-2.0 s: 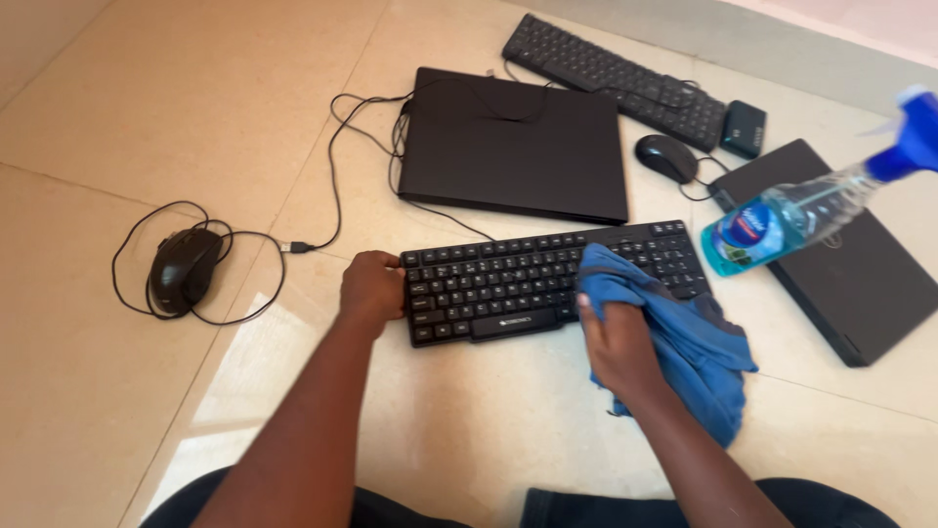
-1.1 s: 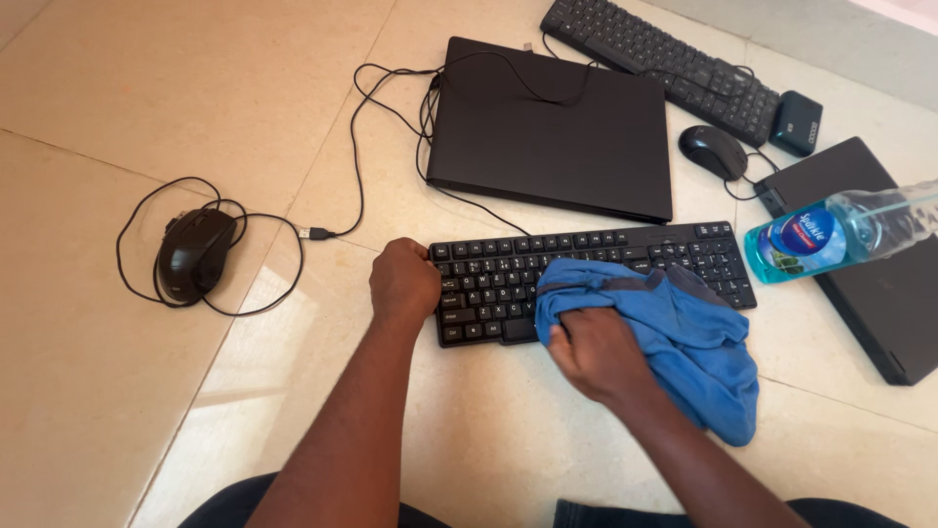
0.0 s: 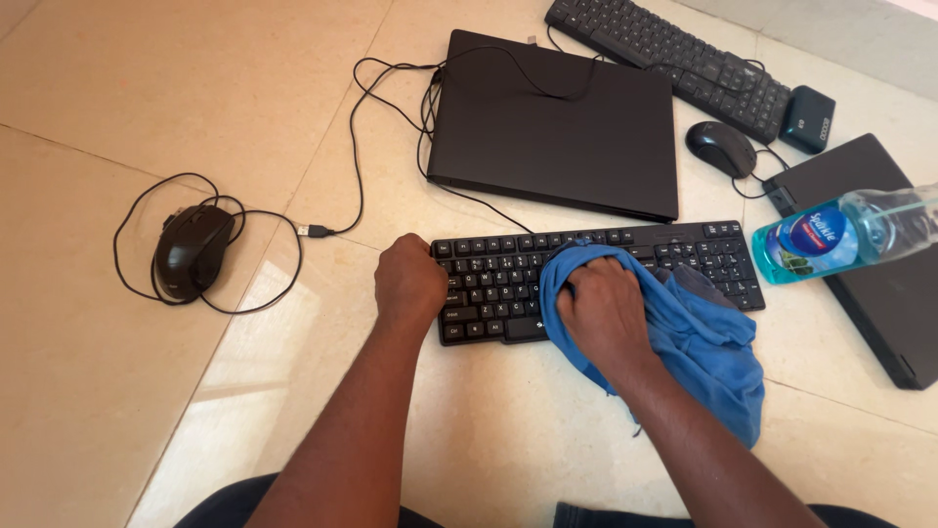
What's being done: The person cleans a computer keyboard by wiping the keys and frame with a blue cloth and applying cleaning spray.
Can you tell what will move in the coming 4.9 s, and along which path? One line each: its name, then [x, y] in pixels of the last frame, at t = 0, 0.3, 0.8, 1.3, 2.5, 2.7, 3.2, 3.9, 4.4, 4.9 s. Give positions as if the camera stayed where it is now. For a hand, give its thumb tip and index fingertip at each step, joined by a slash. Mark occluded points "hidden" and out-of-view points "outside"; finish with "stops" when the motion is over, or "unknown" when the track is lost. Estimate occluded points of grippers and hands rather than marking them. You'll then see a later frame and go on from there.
blue cloth: [674, 337] [666, 333] [626, 328] [602, 323] [598, 345] [605, 342] [597, 321] [619, 332] [643, 335] [600, 324]
right hand: [566, 289]/[567, 286] [550, 292]/[546, 284] [498, 314]/[493, 307] [464, 318]/[468, 312] [460, 329]/[453, 329] [485, 325]/[474, 324] [472, 297]/[470, 295] [516, 264]/[524, 259] [580, 275]/[568, 253] [484, 287]/[457, 270]

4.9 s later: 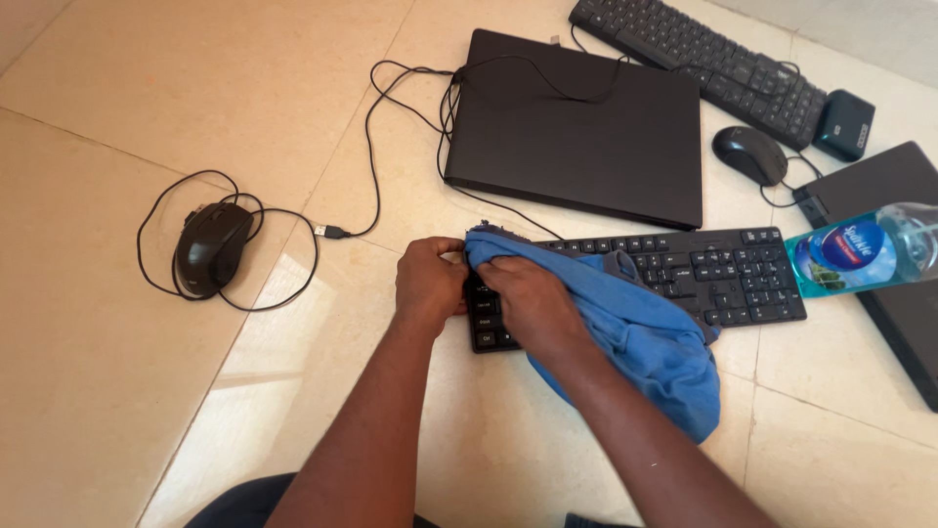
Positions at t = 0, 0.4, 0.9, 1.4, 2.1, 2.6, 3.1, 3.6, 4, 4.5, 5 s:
blue cloth: [624, 329] [638, 359] [639, 333] [637, 331] [622, 360] [638, 365] [643, 361] [673, 363] [665, 367] [674, 362] [676, 365]
left hand: [463, 267]/[465, 246] [465, 267]/[465, 251] [469, 263]/[470, 265] [464, 263]/[467, 261] [467, 265]/[466, 261] [469, 263]/[469, 261] [470, 262]/[468, 259] [469, 261]/[470, 259] [466, 260]/[467, 259] [544, 306]/[522, 227] [529, 357]/[530, 237]
right hand: [506, 286]/[479, 268] [624, 261]/[629, 250] [497, 276]/[482, 263] [497, 277]/[477, 262] [572, 269]/[558, 252] [624, 271]/[600, 247] [619, 276]/[590, 251] [640, 271]/[625, 252] [661, 270]/[643, 254] [668, 260]/[649, 248] [721, 265]/[699, 243]

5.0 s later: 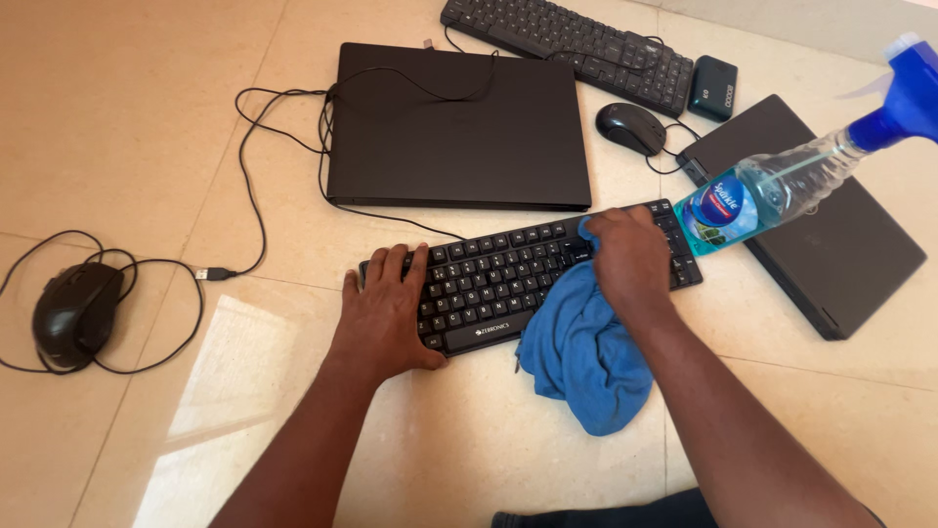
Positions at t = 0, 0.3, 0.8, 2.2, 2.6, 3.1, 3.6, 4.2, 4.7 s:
black Zebronics keyboard: [529, 280] [528, 282] [532, 282] [528, 281] [530, 279] [526, 282] [502, 302] [485, 300] [478, 300]
blue cloth: [585, 348] [590, 339] [598, 341] [593, 330] [593, 329] [592, 342] [593, 375] [572, 371] [566, 375]
left hand: [437, 371]/[419, 249] [441, 373]/[421, 250] [440, 371]/[421, 247] [436, 369]/[421, 243] [437, 368]/[422, 241] [421, 370]/[416, 240] [511, 383]/[511, 246] [491, 368]/[486, 241] [483, 367]/[474, 245]
right hand: [608, 244]/[586, 226] [534, 265]/[506, 247] [638, 250]/[613, 225] [622, 248]/[605, 223] [617, 243]/[598, 213] [607, 267]/[574, 246] [629, 286]/[628, 267] [548, 261]/[532, 250] [535, 261]/[522, 252]

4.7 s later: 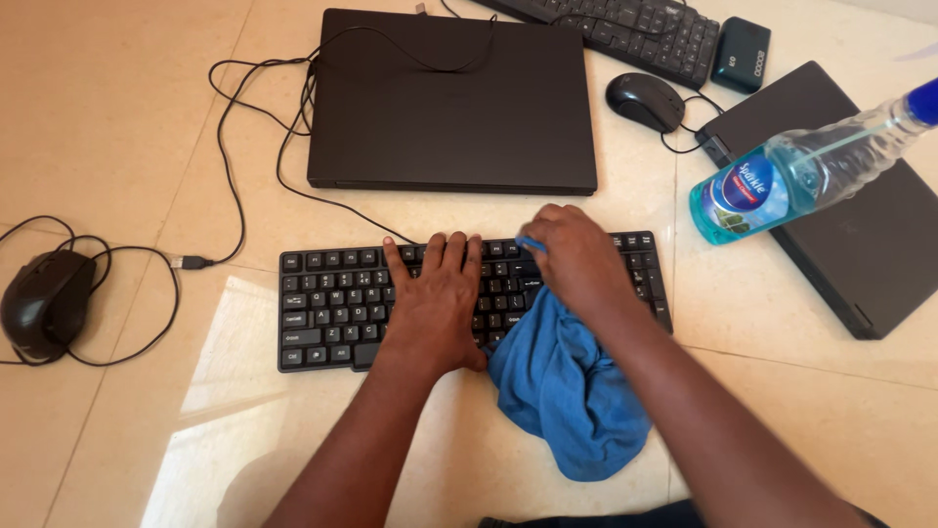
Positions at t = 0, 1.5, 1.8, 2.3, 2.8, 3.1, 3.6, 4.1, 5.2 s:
blue cloth: [566, 381] [573, 386] [571, 388] [574, 390] [584, 403] [596, 412] [583, 408] [582, 410] [610, 403]
left hand: [476, 370]/[468, 236] [487, 365]/[470, 235] [485, 365]/[470, 233] [487, 367]/[470, 233] [483, 355]/[469, 223] [503, 337]/[468, 220] [501, 357]/[469, 227] [499, 355]/[466, 226] [504, 349]/[471, 220]
right hand: [535, 255]/[522, 244] [562, 292]/[547, 278] [564, 297]/[546, 278] [563, 291]/[547, 271] [594, 341]/[611, 337] [601, 325]/[598, 324] [552, 310]/[554, 306] [561, 314]/[552, 309] [704, 326]/[690, 320]

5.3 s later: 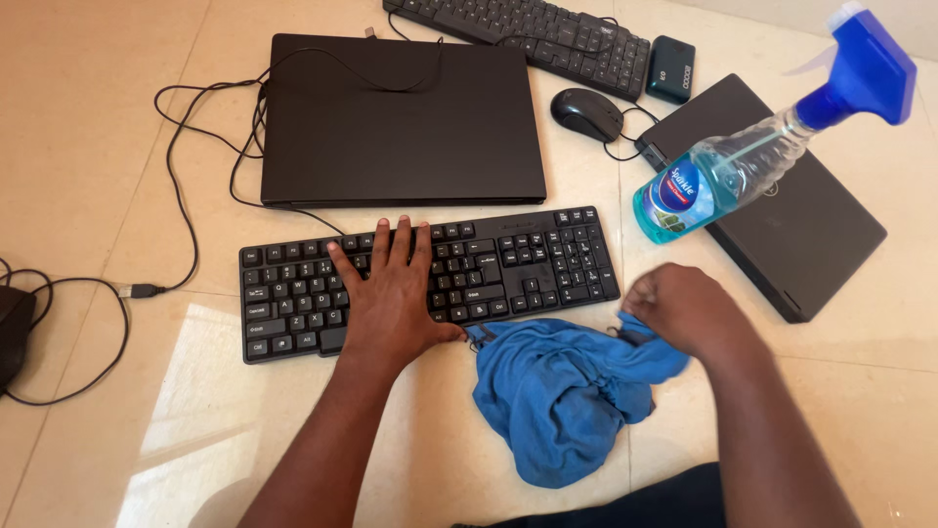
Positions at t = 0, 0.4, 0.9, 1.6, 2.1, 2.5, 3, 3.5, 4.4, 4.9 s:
black Zebronics keyboard: [427, 279] [422, 273] [422, 274] [415, 278] [371, 287] [372, 288] [370, 290] [370, 288] [364, 289] [395, 292]
blue cloth: [564, 389] [544, 379] [544, 379] [563, 380] [554, 377] [550, 382] [549, 382] [545, 377] [550, 377] [560, 380]
left hand: [464, 348]/[419, 225] [491, 346]/[465, 230] [464, 339]/[432, 222] [444, 347]/[407, 222] [487, 346]/[453, 224] [482, 334]/[443, 221] [477, 344]/[443, 227] [474, 343]/[442, 227] [479, 345]/[441, 228] [174, 265]/[147, 285]
right hand: [630, 304]/[629, 299] [522, 283]/[517, 265] [559, 300]/[536, 287] [597, 292]/[567, 261] [574, 279]/[572, 255] [547, 281]/[535, 273] [553, 287]/[549, 271] [541, 235]/[528, 226] [608, 295]/[602, 295] [739, 118]/[767, 70]

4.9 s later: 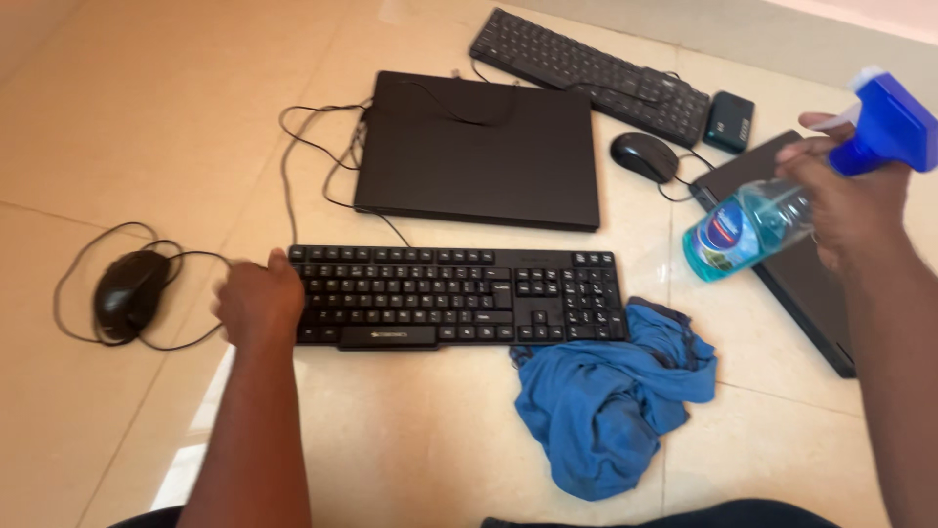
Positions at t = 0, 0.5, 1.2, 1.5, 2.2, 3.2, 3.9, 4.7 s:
black Zebronics keyboard: [456, 296] [502, 289] [497, 282] [494, 281] [497, 287] stops
spray bottle with blue nozzle: [791, 199] [694, 225] [591, 317] [575, 321] [666, 295] [799, 296] [890, 235] [757, 173]
left hand: [286, 250]/[261, 265] [336, 274]/[337, 280] [325, 278]/[324, 279] [326, 278]/[322, 279] [324, 275]/[324, 282] [330, 277]/[335, 280] [335, 274]/[340, 277] [322, 267]/[315, 272]
right hand: [787, 167]/[814, 127] [641, 209]/[640, 203] [481, 309]/[481, 283] [468, 318]/[466, 304] [566, 293]/[562, 285] [739, 289]/[720, 282] [882, 196]/[865, 164] [746, 149]/[764, 114]

